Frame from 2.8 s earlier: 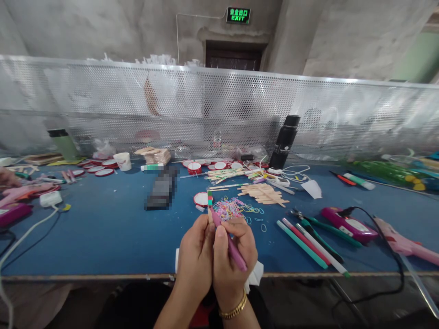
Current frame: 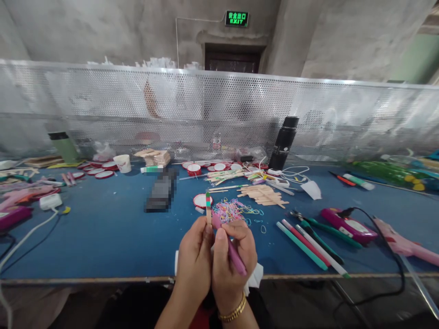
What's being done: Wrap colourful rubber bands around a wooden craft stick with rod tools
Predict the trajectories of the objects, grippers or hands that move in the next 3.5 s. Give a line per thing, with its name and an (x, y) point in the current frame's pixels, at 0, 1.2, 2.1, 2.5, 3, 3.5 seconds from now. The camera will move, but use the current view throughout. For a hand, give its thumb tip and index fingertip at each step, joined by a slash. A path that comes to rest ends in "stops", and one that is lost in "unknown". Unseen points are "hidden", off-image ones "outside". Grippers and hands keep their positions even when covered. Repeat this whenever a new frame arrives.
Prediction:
wooden craft stick with coloured stripes: (209, 211) (213, 213) (213, 218) (216, 217) stops
pink marker pen: (230, 248) (235, 240) (237, 237) stops
left hand: (215, 222)/(218, 238) (215, 224)/(215, 245) stops
right hand: (224, 231)/(220, 234) (221, 224)/(223, 222) (220, 225)/(225, 222) (221, 224)/(228, 221) stops

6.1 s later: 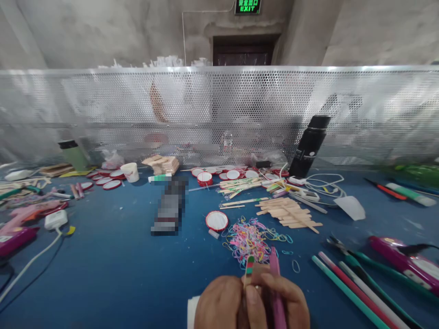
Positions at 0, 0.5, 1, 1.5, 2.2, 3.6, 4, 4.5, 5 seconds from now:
wooden craft stick with coloured stripes: hidden (241, 265) (248, 266) (242, 255) (233, 254) stops
pink marker pen: hidden (273, 296) (272, 292) (271, 287) (277, 328) outside outside (271, 324) (276, 325)

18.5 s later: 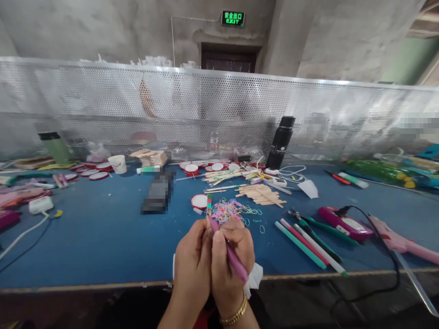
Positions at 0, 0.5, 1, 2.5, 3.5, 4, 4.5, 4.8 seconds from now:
wooden craft stick with coloured stripes: (209, 213) (209, 214) (209, 213) (207, 214) (218, 218) (217, 216) (212, 214) (207, 214)
pink marker pen: (228, 250) (229, 249) (230, 248) (229, 249) (243, 242) (243, 240) (239, 239) (245, 241)
right hand: (222, 233)/(218, 243) (221, 232)/(220, 240) (223, 232)/(220, 240) (221, 234)/(219, 240) (220, 224)/(227, 224) (221, 222)/(230, 223) (225, 224)/(225, 221) (238, 232)/(233, 216)

